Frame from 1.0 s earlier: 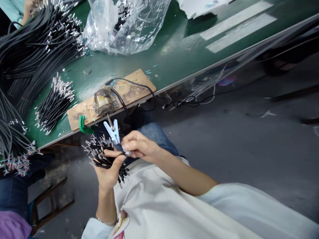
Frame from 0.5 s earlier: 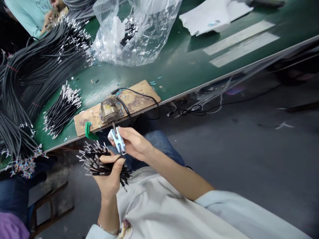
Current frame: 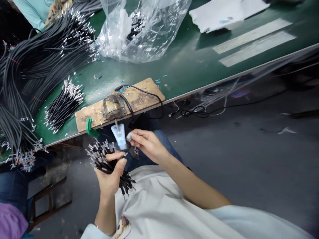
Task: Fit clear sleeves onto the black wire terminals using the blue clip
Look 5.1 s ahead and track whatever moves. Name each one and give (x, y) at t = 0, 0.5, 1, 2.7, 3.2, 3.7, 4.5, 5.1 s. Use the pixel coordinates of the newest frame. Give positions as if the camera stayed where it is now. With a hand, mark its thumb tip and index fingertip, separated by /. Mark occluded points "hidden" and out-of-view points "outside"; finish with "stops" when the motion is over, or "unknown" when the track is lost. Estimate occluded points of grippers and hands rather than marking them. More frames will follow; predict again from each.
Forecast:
bundle of short black wires: (109, 165) (119, 169) (121, 173) (109, 163) (115, 166) (118, 167) (120, 173) (122, 173)
left hand: (123, 156)/(123, 153) (130, 161)/(130, 162) (123, 156)/(124, 165) (121, 153)/(120, 152) (127, 159)/(129, 158) (130, 166)/(127, 169) (127, 161)/(127, 167) (126, 157)/(126, 164)
right hand: (130, 135)/(128, 141) (122, 153)/(128, 161) (126, 149)/(126, 159) (123, 122)/(116, 137) (126, 152)/(128, 155) (121, 158)/(125, 163) (125, 154)/(126, 154) (130, 153)/(129, 159)

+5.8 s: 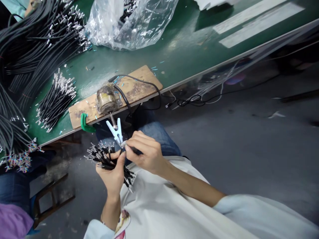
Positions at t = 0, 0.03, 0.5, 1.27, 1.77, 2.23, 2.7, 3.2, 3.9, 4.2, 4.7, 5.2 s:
bundle of short black wires: (110, 162) (110, 162) (115, 168) (106, 160) (99, 159) (105, 164) (112, 169) (110, 164) (96, 159) (103, 161) (113, 165) (125, 164)
left hand: (123, 152)/(123, 151) (123, 152)/(123, 151) (124, 153)/(124, 156) (124, 158)/(122, 158) (116, 153)/(114, 153) unknown
right hand: (127, 144)/(126, 152) (128, 144)/(126, 152) (126, 144)/(125, 151) (124, 148)/(131, 156) (117, 117)/(113, 135) (126, 149)/(127, 156) (127, 145)/(127, 154) (128, 154)/(130, 162) (115, 121)/(110, 137) (122, 116)/(114, 132) (125, 140)/(127, 146) (123, 156)/(129, 163)

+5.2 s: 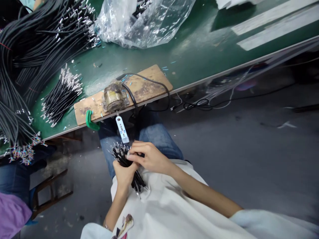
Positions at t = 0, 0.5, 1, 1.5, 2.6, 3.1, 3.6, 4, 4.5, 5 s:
bundle of short black wires: (127, 163) (119, 165) (117, 162) (121, 165) (102, 156) (105, 156) (120, 163) (121, 166) (121, 168) (123, 166)
left hand: (130, 152)/(133, 158) (128, 154)/(129, 159) (131, 157)/(131, 161) (132, 155)/(131, 163) (122, 150)/(120, 147) (124, 149)/(121, 148) (131, 157)/(132, 164) (132, 156)/(131, 163) (131, 156)/(132, 162) (129, 152)/(131, 159)
right hand: (126, 155)/(131, 162) (131, 146)/(131, 156) (128, 146)/(133, 151) (130, 150)/(132, 153) (118, 117)/(122, 131) (130, 111)/(128, 129) (124, 152)/(127, 158) (127, 146)/(127, 151) (129, 147)/(136, 158) (131, 148)/(134, 154)

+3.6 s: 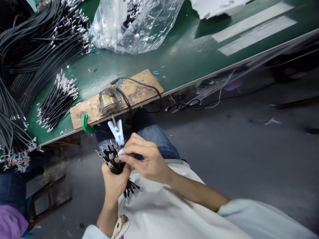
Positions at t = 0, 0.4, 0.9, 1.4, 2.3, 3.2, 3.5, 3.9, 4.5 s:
bundle of short black wires: (118, 166) (120, 168) (119, 170) (120, 168) (117, 166) hidden hidden (124, 171) (124, 175)
left hand: (128, 159)/(130, 166) (129, 158)/(129, 165) (128, 158)/(130, 164) (127, 154)/(129, 161) (125, 155)/(126, 159) unknown
right hand: (120, 154)/(124, 160) (124, 148)/(125, 153) (127, 149)/(133, 160) (128, 150)/(131, 156) (128, 153)/(130, 155) (114, 116)/(121, 130) (130, 133)/(135, 142) (126, 147)/(127, 148) (130, 148)/(129, 148)

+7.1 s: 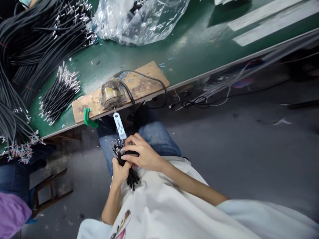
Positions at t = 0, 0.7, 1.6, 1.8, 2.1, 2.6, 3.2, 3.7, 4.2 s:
bundle of short black wires: (125, 162) (119, 161) (115, 158) (117, 159) (115, 160) (104, 158) (105, 153) (104, 157) (111, 160)
left hand: (128, 153)/(129, 161) (124, 148)/(125, 152) (128, 151)/(127, 155) (129, 150)/(126, 155) (127, 149)/(126, 152) (121, 149)/(118, 150) (121, 142)/(120, 140) (120, 146)/(118, 142) (126, 153)/(125, 152)
right hand: (122, 153)/(124, 153) (126, 142)/(126, 150) (125, 144)/(130, 147) (126, 142)/(131, 148) (125, 145)/(129, 147) (113, 114)/(120, 127) (117, 112)/(118, 128) (133, 123)/(134, 127) (121, 145)/(128, 154)

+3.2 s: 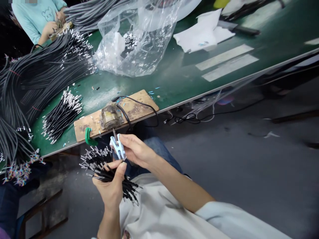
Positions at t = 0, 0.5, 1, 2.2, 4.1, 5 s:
bundle of short black wires: (107, 174) (107, 178) (113, 181) (120, 183) (127, 184) (132, 188)
left hand: (123, 162)/(122, 160) (122, 166)/(119, 162) (128, 172)/(126, 172) (129, 170)/(131, 179) (133, 175)/(134, 185) unknown
right hand: (119, 136)/(119, 149) (133, 143)/(134, 147) (123, 165)/(130, 174) (128, 164)/(131, 173) (121, 176)/(125, 178) (126, 176)/(130, 179)

